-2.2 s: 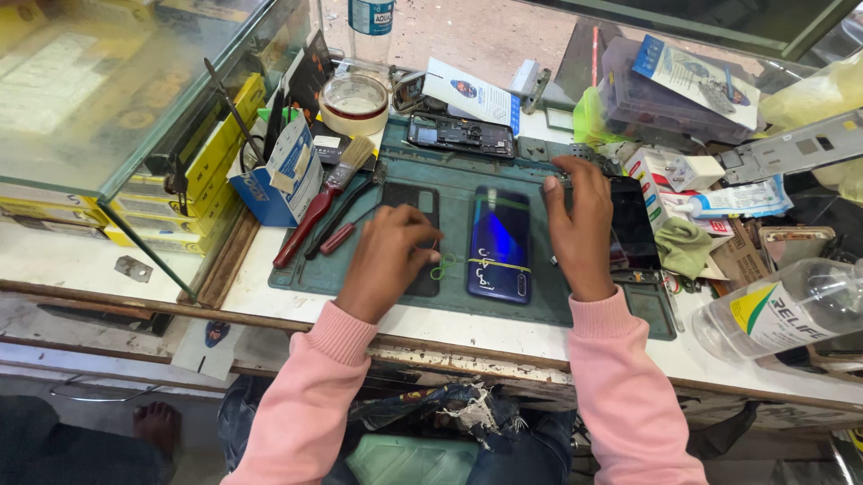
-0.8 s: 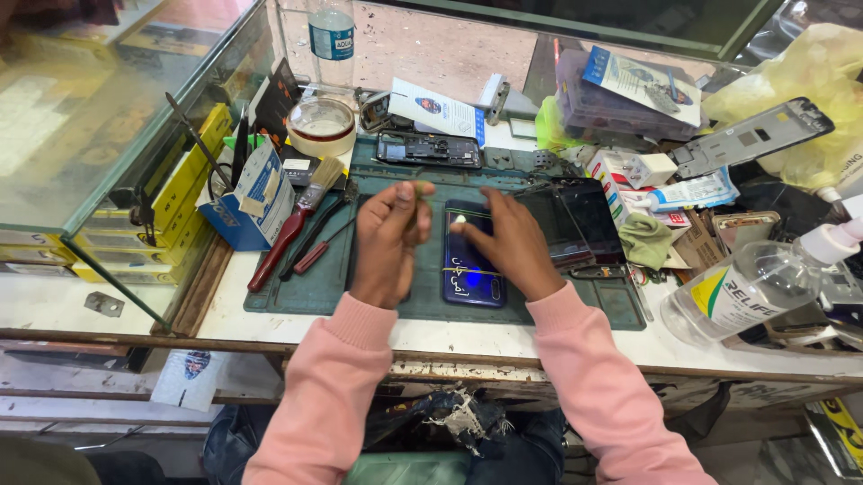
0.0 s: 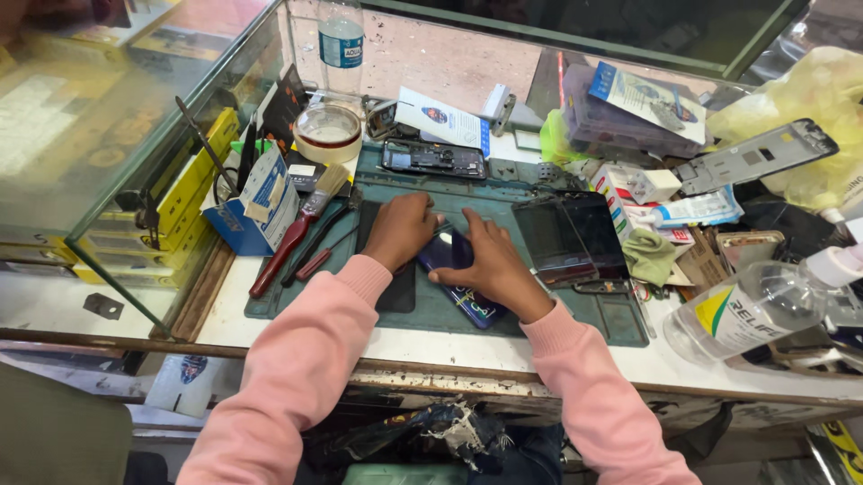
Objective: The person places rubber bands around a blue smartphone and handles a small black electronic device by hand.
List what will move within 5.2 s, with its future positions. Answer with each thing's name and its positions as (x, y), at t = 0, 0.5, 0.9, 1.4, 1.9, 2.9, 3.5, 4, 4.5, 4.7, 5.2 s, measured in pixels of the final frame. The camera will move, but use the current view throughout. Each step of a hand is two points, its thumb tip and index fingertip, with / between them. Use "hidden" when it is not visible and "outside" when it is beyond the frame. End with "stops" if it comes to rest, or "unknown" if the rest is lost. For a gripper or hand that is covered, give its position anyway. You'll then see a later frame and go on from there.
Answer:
blue smartphone: (461, 276) (475, 252) (479, 254) (480, 254) (485, 258) (488, 254) (493, 254) (498, 257) (504, 258) (503, 258) (478, 242)
green rubber band: (447, 216) (459, 205) (470, 201) (468, 203) (484, 212) (485, 206) (490, 204) (501, 212) (512, 216) (513, 222) (487, 209)
left hand: (442, 215)/(429, 205) (454, 201)/(452, 191) (464, 203)/(460, 182) (463, 202)/(457, 183) (471, 215)/(480, 197) (455, 222)/(470, 187) (471, 213)/(424, 210) (483, 248)/(449, 242) (474, 235)/(482, 244) (483, 248)/(486, 247) (465, 222)/(473, 220)
right hand: (436, 280)/(468, 207) (478, 217)/(473, 206) (484, 194)/(484, 212) (479, 190)/(473, 191) (491, 188)/(478, 174) (516, 167)/(509, 167) (531, 182)/(528, 186) (562, 187)/(558, 193) (573, 199)/(568, 204) (588, 199)/(570, 216) (543, 193)/(537, 204)

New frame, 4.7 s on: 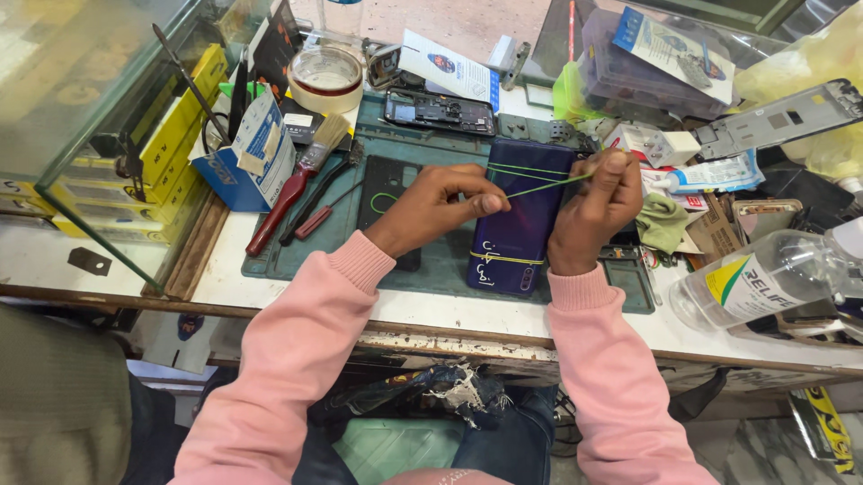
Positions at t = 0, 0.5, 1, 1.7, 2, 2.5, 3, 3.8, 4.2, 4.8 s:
blue smartphone: (519, 218) (492, 200) (490, 190) (498, 186) (487, 188) (489, 187) (483, 211) (476, 208) (494, 231) (482, 218)
green rubber band: (534, 179) (506, 164) (495, 153) (503, 148) (488, 150) (489, 149) (488, 157) (479, 160) (493, 182) (486, 169)
left hand: (501, 206)/(502, 205) (481, 176)/(488, 175) (477, 176)/(483, 169) (472, 149)/(451, 134) (478, 172)/(481, 146) (465, 149)/(463, 116) (471, 142)/(470, 128) (447, 125)/(468, 121) (481, 166)/(495, 146) (468, 149)/(482, 133)
right hand: (621, 156)/(597, 174) (570, 147)/(561, 159) (535, 146)/(522, 158) (589, 127)/(545, 139) (583, 129)/(538, 133) (534, 142)/(515, 145) (530, 137)/(496, 167) (510, 166)/(491, 158) (533, 145)/(512, 188) (522, 169)/(503, 168)

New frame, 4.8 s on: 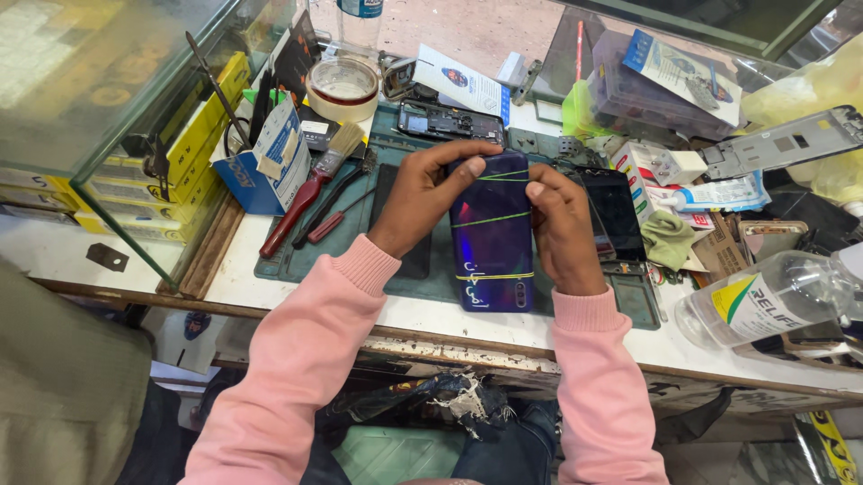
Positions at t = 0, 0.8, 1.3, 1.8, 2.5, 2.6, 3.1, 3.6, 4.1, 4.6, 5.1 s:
blue smartphone: (492, 233) (498, 253) (494, 252) (491, 256) (496, 246) (494, 246) (509, 224) (493, 218) (483, 214) (466, 207) (457, 201)
green rubber band: (498, 186) (497, 204) (487, 205) (486, 210) (492, 200) (491, 201) (519, 185) (514, 196) (520, 183) (508, 196) (492, 200)
left hand: (481, 166)/(495, 151) (496, 195)/(504, 170) (499, 205)/(503, 169) (499, 194)/(502, 173) (493, 190)/(495, 137) (496, 190)/(496, 133) (487, 194)/(494, 190) (475, 175)/(479, 174) (470, 179)/(479, 165) (452, 167)/(461, 159) (439, 160)/(448, 161)
right hand: (532, 187)/(514, 185) (529, 183)/(511, 201) (520, 187)/(511, 207) (521, 183)/(497, 196) (532, 174)/(506, 197) (536, 174)/(506, 197) (588, 172)/(553, 173) (633, 173)/(605, 179) (598, 213)/(624, 184) (614, 249)/(638, 224) (535, 245)/(563, 251)

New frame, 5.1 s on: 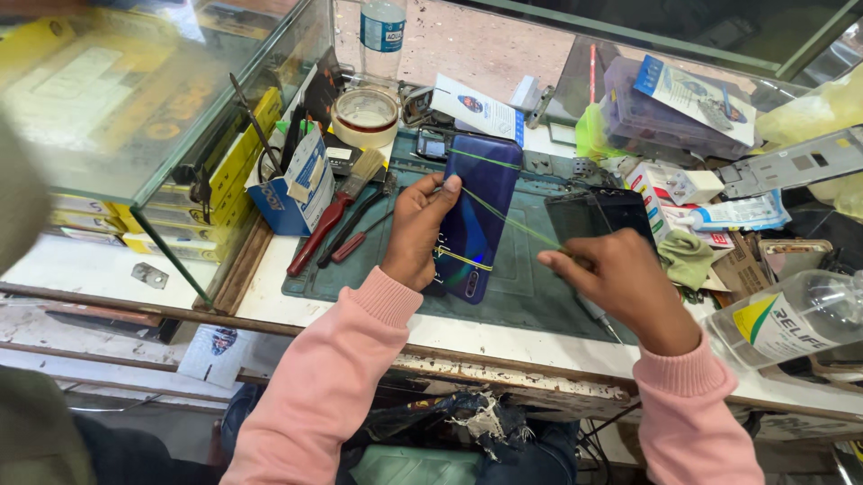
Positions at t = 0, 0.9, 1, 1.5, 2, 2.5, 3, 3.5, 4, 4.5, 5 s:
blue smartphone: (473, 220) (482, 246) (486, 247) (494, 263) (490, 254) (475, 217) (493, 227) (488, 222) stops
green rubber band: (507, 218) (515, 220) (520, 220) (525, 248) (516, 243) (479, 191) (497, 197) stops
left hand: (456, 181)/(465, 182) (487, 208)/(497, 195) (491, 213)/(501, 197) (505, 234)/(507, 224) (501, 231)/(505, 193) (462, 188)/(447, 158) (482, 215)/(469, 167) (467, 187)/(462, 189) (469, 194)/(472, 179) (468, 198)/(468, 179) (473, 200)/(470, 189)
right hand: (549, 260)/(577, 266) (536, 308)/(502, 235) (546, 298)/(512, 227) (521, 222)/(518, 219) (586, 50)/(583, 87) (500, 200)/(502, 158) (529, 193)/(518, 177) (519, 203)/(510, 176) (522, 197)/(511, 178) (521, 203)/(510, 175) (521, 197)/(514, 169)

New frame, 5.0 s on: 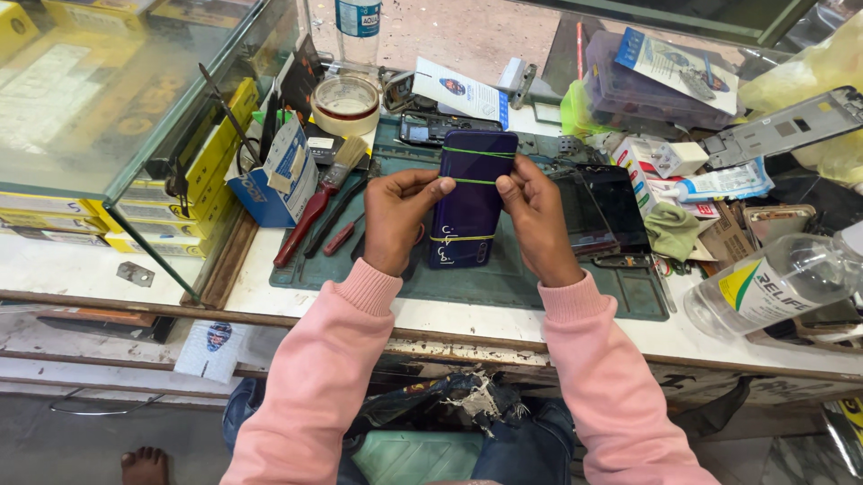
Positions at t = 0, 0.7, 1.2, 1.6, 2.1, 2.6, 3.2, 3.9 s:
blue smartphone: (471, 199) (471, 202) (469, 196) (470, 195) (475, 209) (471, 214) (489, 206) (482, 213)
left hand: (449, 184)/(447, 173) (447, 185)/(447, 177) (446, 182)/(445, 165) (445, 176)/(445, 165) (446, 174)/(446, 186) (439, 170)/(443, 188) (454, 177)/(441, 136) (442, 194)/(434, 158)
right hand: (498, 178)/(491, 150) (493, 184)/(510, 134) (501, 173)/(495, 152) (490, 181)/(484, 161) (498, 169)/(484, 181) (511, 168)/(487, 183) (523, 164)/(511, 176) (531, 158)/(507, 180)

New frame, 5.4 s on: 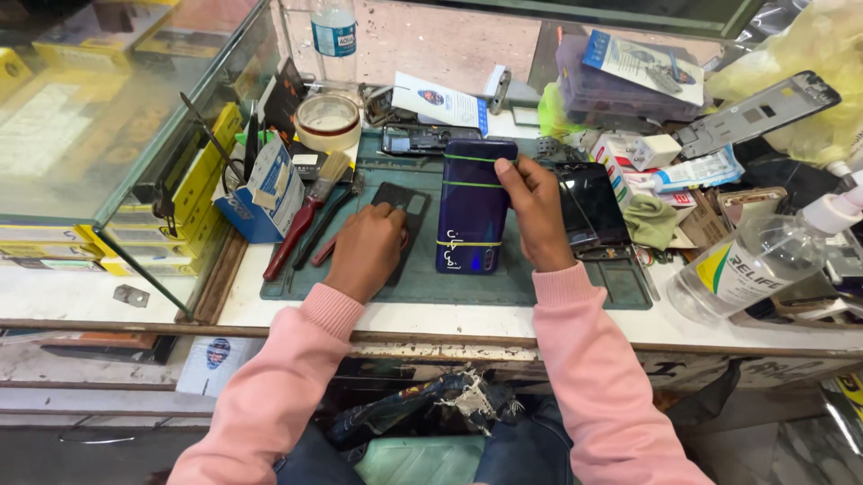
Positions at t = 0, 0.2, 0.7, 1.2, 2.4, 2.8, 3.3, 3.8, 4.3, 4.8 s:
blue smartphone: (475, 206) (476, 206) (457, 184) (466, 184) (493, 186) (487, 194) (485, 191) (485, 192) (449, 142) (455, 172)
green rubber band: (475, 181) (474, 180) (456, 159) (473, 160) (509, 169) (511, 176) (500, 172) (496, 164) (443, 118) (452, 138)
green rubber band: hidden hidden hidden hidden hidden (502, 132) (497, 158) (491, 171) (472, 166) (457, 186)
left hand: (400, 232)/(398, 228) (388, 226)/(396, 213) (414, 130)/(429, 132) (465, 146)/(468, 125) (507, 154)/(513, 116) (503, 166)/(514, 114) (490, 201)/(497, 104) (479, 180)/(465, 181) (424, 133)/(429, 144) (434, 149)/(444, 155)
right hand: (501, 165)/(488, 171) (502, 164)/(486, 167) (481, 139)/(482, 164) (498, 136)/(473, 137) (545, 125)/(521, 109) (513, 160)/(502, 149) (512, 170)/(515, 175) (503, 181)/(512, 178) (516, 169)/(534, 173) (464, 197)/(504, 197)

